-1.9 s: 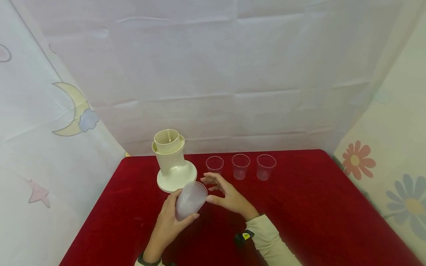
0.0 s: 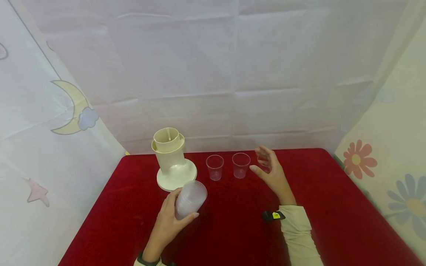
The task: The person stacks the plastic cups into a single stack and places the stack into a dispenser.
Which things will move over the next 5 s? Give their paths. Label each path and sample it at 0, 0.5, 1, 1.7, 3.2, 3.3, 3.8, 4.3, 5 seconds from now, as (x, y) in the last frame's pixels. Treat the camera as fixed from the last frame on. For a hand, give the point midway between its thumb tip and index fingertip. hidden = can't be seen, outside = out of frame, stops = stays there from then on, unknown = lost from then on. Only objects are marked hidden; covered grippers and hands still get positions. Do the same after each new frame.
right hand: (261, 157) (264, 157) (269, 156) (275, 156) (278, 160) (278, 160) (275, 161) stops

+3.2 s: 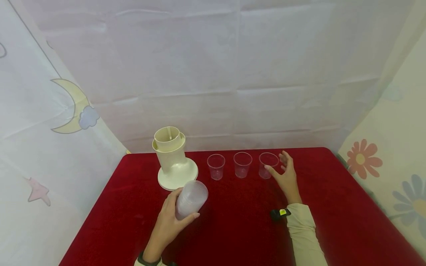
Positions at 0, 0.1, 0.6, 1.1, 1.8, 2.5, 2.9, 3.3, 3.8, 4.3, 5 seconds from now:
clear plastic cup: (268, 165) (268, 165) (268, 165) (268, 165) (266, 163) (265, 162) (265, 161) (267, 162) (265, 160) (267, 158) (269, 155)
right hand: (281, 159) (280, 159) (278, 161) (276, 161) (274, 162) (273, 159) (273, 158) (274, 156) (273, 155) (274, 154) (276, 151)

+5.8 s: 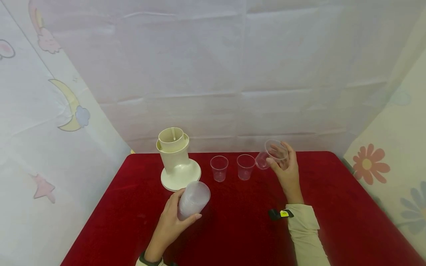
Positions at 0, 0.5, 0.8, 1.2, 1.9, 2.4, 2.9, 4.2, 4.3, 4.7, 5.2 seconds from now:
clear plastic cup: (271, 154) (270, 154) (269, 154) (267, 154) (264, 154) (261, 156) (258, 157) (237, 167) (235, 168) (229, 172) (220, 179)
right hand: (280, 151) (280, 151) (280, 151) (278, 151) (274, 151) (270, 152) (267, 154) (245, 164) (244, 165) (237, 169) (227, 175)

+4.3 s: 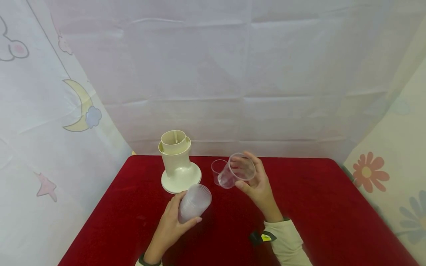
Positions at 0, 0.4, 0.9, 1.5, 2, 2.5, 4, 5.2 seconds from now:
clear plastic cup: (236, 171) (230, 174) (221, 181) (211, 187) (205, 191) (202, 195) hidden hidden
right hand: (245, 168) (238, 172) (228, 177) (218, 183) (211, 188) (208, 193) (230, 178) (271, 161)

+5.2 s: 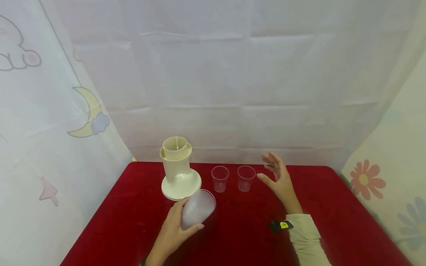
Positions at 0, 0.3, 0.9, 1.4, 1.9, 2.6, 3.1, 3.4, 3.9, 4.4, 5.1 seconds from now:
right hand: (269, 165) (271, 165) (271, 165) (270, 167) (267, 171) (261, 174) (256, 174) (253, 173) stops

